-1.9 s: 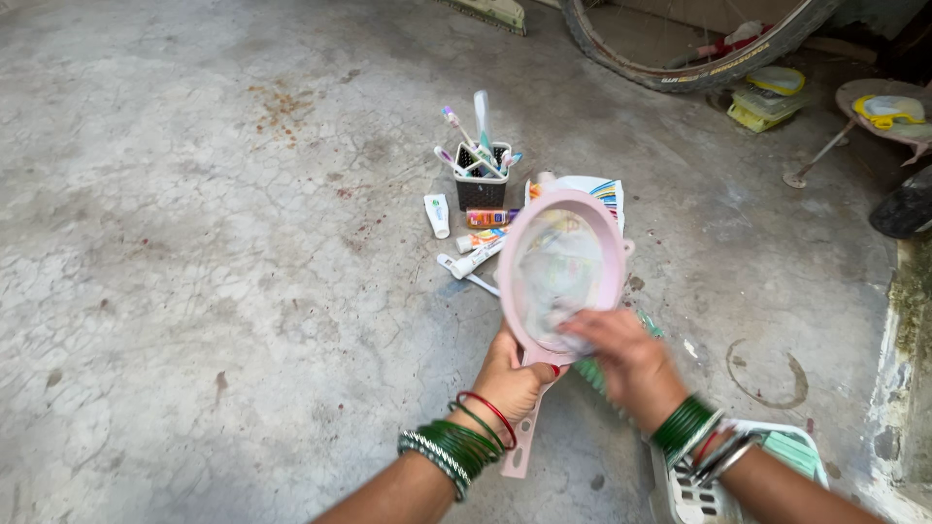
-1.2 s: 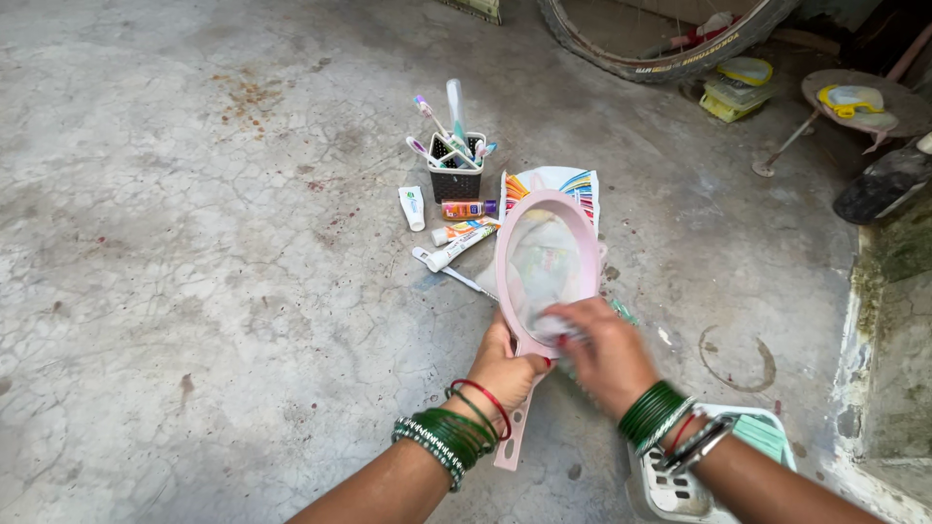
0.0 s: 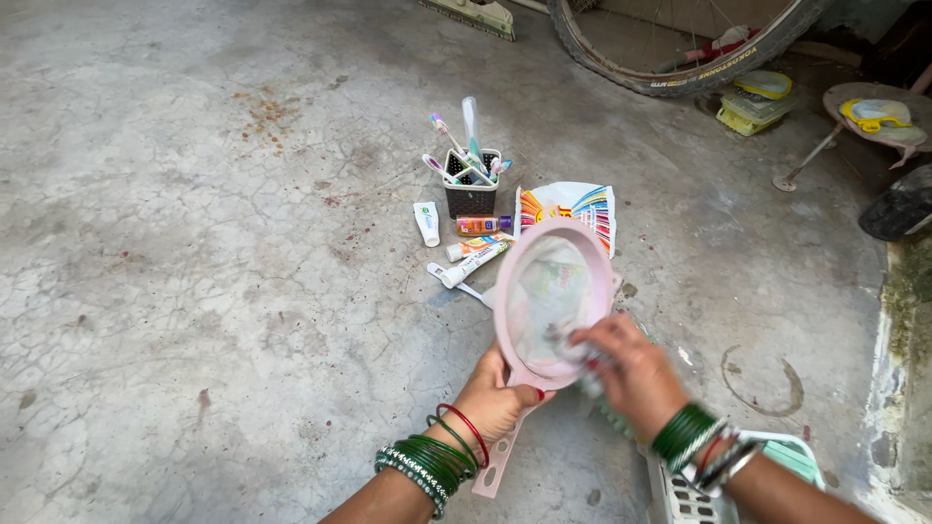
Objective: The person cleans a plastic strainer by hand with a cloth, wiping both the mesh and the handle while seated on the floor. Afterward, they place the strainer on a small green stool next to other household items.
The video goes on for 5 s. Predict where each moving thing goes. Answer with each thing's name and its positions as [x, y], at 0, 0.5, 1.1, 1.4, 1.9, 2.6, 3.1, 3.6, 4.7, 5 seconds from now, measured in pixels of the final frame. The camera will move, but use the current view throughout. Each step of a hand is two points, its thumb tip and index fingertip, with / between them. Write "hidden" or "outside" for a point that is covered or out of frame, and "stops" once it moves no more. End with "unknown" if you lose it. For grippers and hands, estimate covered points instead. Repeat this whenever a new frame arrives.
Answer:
pink plastic strainer: [553, 306] [543, 301] [577, 366] [582, 356] [595, 359] [576, 336] [571, 354] [572, 345] [574, 348] [579, 340]
light grey cloth: [577, 349] [588, 361] [573, 268] [534, 336] [563, 305] [535, 267] [548, 296] [586, 278] [521, 291] [601, 291]
left hand: [538, 396]/[540, 332] [542, 351]/[533, 310] [564, 406]/[545, 323] [550, 401]/[544, 326] [555, 404]/[545, 324] [544, 349]/[540, 289] [538, 365]/[529, 298] [540, 370]/[531, 301] [543, 369]/[536, 313] [575, 377]/[559, 315]
right hand: [596, 365]/[572, 345] [594, 367]/[587, 340] [580, 283]/[561, 256] [552, 361]/[529, 331] [570, 337]/[553, 298] [552, 300]/[537, 264] [568, 301]/[545, 270] [590, 276]/[571, 236] [551, 311]/[516, 273] [604, 278]/[607, 240]

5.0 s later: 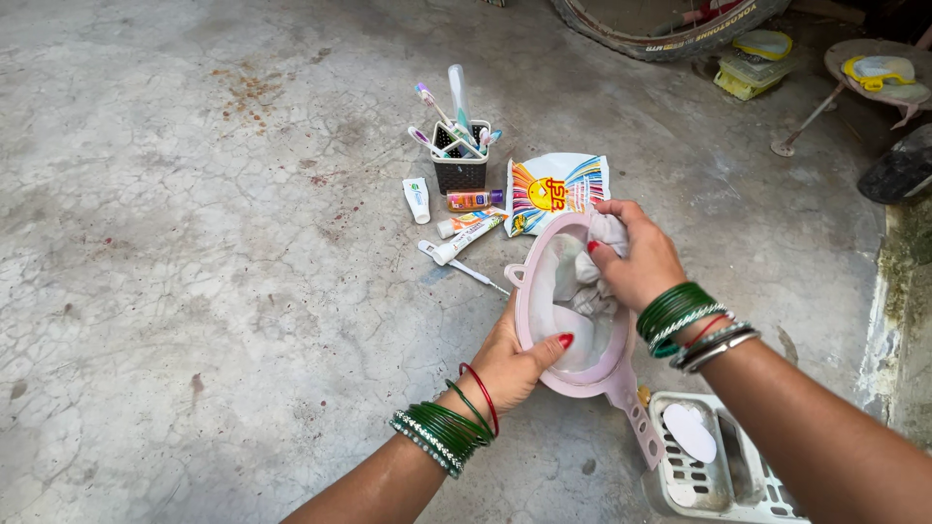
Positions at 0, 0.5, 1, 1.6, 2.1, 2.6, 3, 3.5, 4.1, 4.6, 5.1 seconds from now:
pink plastic strainer: [575, 309] [585, 327] [588, 316] [587, 311] [576, 301] [571, 297] [588, 323] [581, 316] [577, 338] [592, 359] [597, 379]
light grey cloth: [597, 259] [565, 241] [591, 247] [543, 254] [604, 255] [583, 246] [566, 245] [570, 262] [580, 248] [580, 217] [577, 215]
left hand: [571, 344]/[554, 284] [539, 312]/[540, 256] [543, 327]/[545, 262] [538, 333]/[538, 264] [531, 326]/[528, 258] [532, 309]/[533, 246] [547, 323]/[547, 261] [545, 335]/[544, 262] [565, 302]/[565, 255] [551, 319]/[556, 266] [556, 340]/[557, 260]
right hand: [600, 245]/[603, 207] [572, 250]/[553, 207] [594, 238]/[585, 203] [564, 272]/[542, 234] [615, 242]/[608, 204] [589, 245]/[566, 219] [581, 247]/[560, 214] [581, 255]/[571, 223] [580, 241]/[582, 215] [581, 222]/[567, 192] [584, 214]/[576, 185]

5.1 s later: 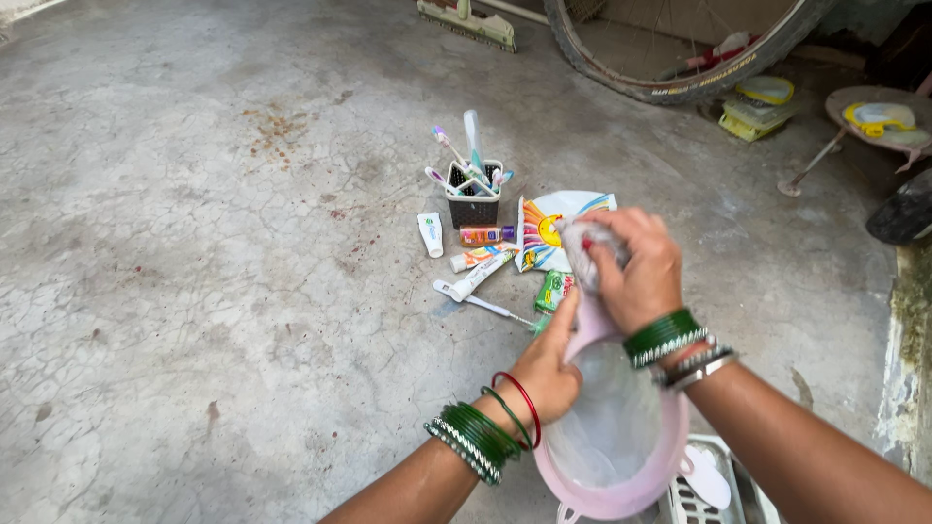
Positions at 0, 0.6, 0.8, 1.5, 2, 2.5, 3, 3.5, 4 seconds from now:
pink plastic strainer: [609, 410] [584, 425] [590, 437] [579, 424] [601, 428] [600, 422] [585, 420] [583, 424] [593, 428]
light grey cloth: [588, 250] [571, 329] [593, 276] [567, 340] [561, 284] [586, 293] [565, 307] [565, 311] [611, 248]
left hand: [569, 371]/[569, 292] [552, 374]/[560, 294] [560, 393]/[574, 310] [546, 377]/[552, 281] [558, 391]/[567, 298] [564, 379]/[563, 290] [544, 380]/[544, 286] [545, 379]/[547, 289] [551, 390]/[555, 302]
right hand: [595, 250]/[587, 223] [586, 318]/[576, 294] [599, 276]/[594, 253] [586, 346]/[566, 321] [578, 310]/[565, 267] [590, 315]/[578, 290] [581, 335]/[568, 313] [580, 335]/[570, 313] [619, 258]/[618, 234]

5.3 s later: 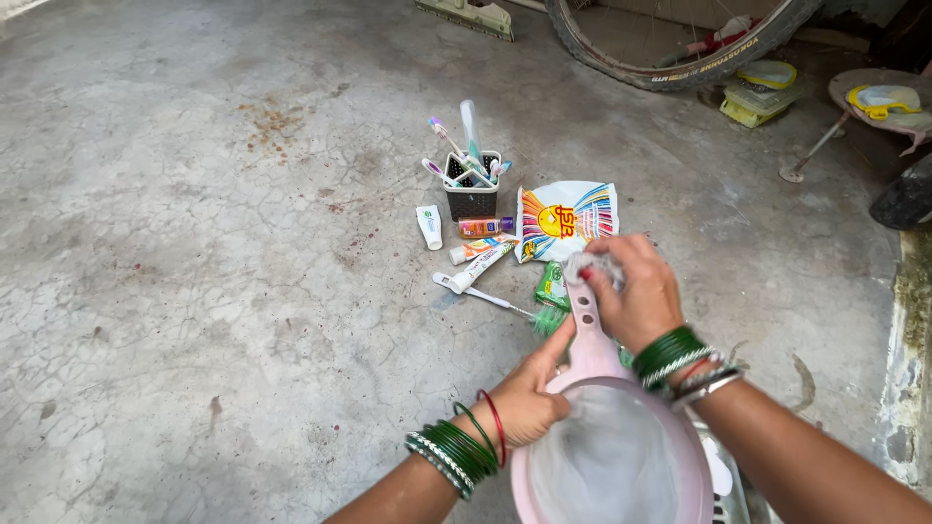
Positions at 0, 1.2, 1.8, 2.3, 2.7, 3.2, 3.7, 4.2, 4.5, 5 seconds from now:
pink plastic strainer: [609, 448] [593, 439] [593, 438] [581, 443] [580, 448] [605, 437] [600, 442] [590, 422] [583, 413] [596, 419]
light grey cloth: [591, 271] [573, 301] [563, 276] [573, 274] [572, 280] [548, 286] [583, 259] [571, 318] [623, 277] [607, 207]
left hand: [565, 405]/[570, 308] [552, 400]/[558, 302] [550, 396]/[555, 305] [547, 397]/[550, 306] [549, 402]/[565, 310] [550, 395]/[564, 314] [557, 410]/[571, 307] [538, 384]/[540, 300] [543, 372]/[539, 295] [565, 384]/[589, 319]
right hand: [590, 273]/[594, 253] [582, 308]/[571, 288] [577, 290]/[564, 264] [579, 284]/[566, 263] [581, 288]/[570, 266] [564, 320]/[543, 287] [589, 266]/[585, 246] [591, 343]/[573, 319] [639, 270]/[637, 244] [629, 176]/[632, 165]

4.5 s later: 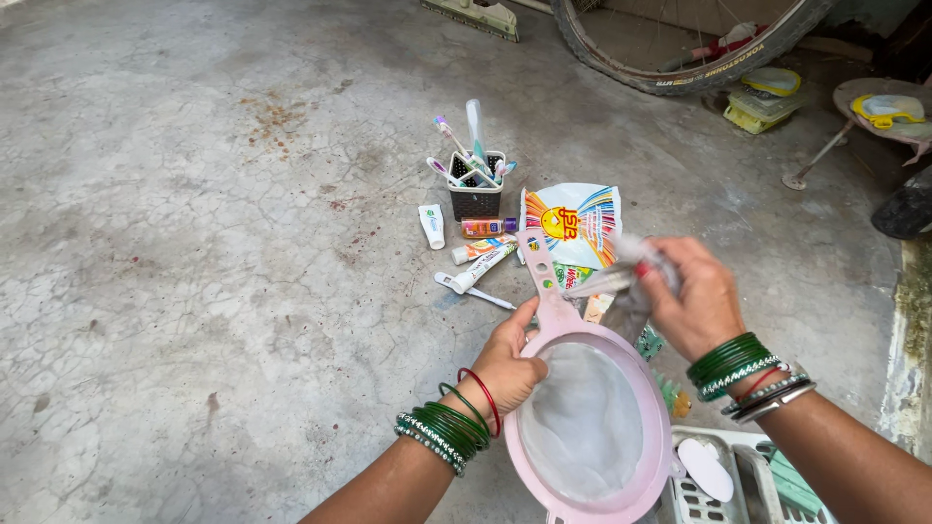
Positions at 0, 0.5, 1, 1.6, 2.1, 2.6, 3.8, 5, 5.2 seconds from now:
pink plastic strainer: [585, 415] [599, 421] [590, 398] [596, 409] [594, 399] [586, 387] [599, 379] [575, 353] [582, 369]
light grey cloth: [629, 279] [614, 209] [528, 318] [539, 314] [572, 319] [566, 296] [537, 294] [572, 309] [542, 286]
left hand: [546, 372]/[543, 295] [568, 385]/[593, 321] [541, 352]/[546, 294] [539, 360]/[550, 311] [543, 361]/[556, 298] [540, 356]/[548, 294] [545, 357]/[541, 277] [534, 337]/[512, 317] [538, 342]/[518, 317]
right hand: [645, 272]/[644, 246] [638, 178]/[641, 166] [557, 346]/[538, 325] [572, 340]/[540, 315] [594, 317]/[573, 293] [579, 307]/[567, 275] [566, 325]/[536, 297] [591, 291]/[589, 259] [562, 323]/[545, 291]

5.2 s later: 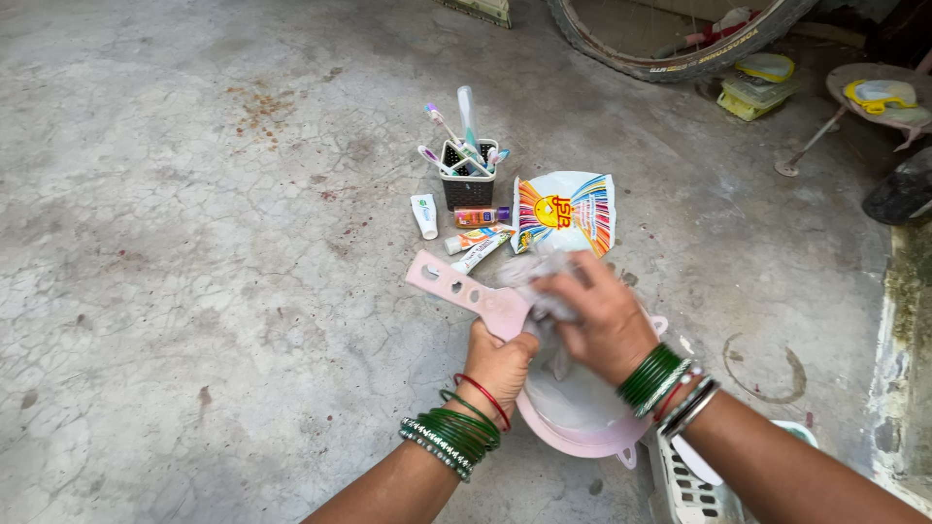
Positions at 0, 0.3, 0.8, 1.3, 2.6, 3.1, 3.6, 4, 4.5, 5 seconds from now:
pink plastic strainer: [578, 364] [569, 342] [603, 324] [604, 341] [590, 338] [581, 338] [582, 340] [573, 366] [563, 331] [563, 313]
light grey cloth: [539, 281] [607, 283] [622, 263] [573, 265] [597, 268] [586, 285] [595, 283] [530, 280] [554, 266] [607, 284]
left hand: [534, 337]/[514, 312] [563, 342]/[559, 280] [397, 251]/[532, 284] [563, 354]/[558, 294] [569, 370]/[551, 280] [541, 353]/[538, 286] [554, 368]/[551, 295] [557, 354]/[562, 332] [529, 360]/[541, 328] [521, 345]/[531, 307]
right hand: [558, 317]/[541, 286] [609, 283]/[617, 257] [632, 256]/[619, 230] [586, 284]/[566, 248] [603, 268]/[610, 241] [592, 267]/[588, 238] [606, 272]/[606, 245] [550, 318]/[527, 282] [574, 291]/[550, 247] [613, 281]/[609, 255]

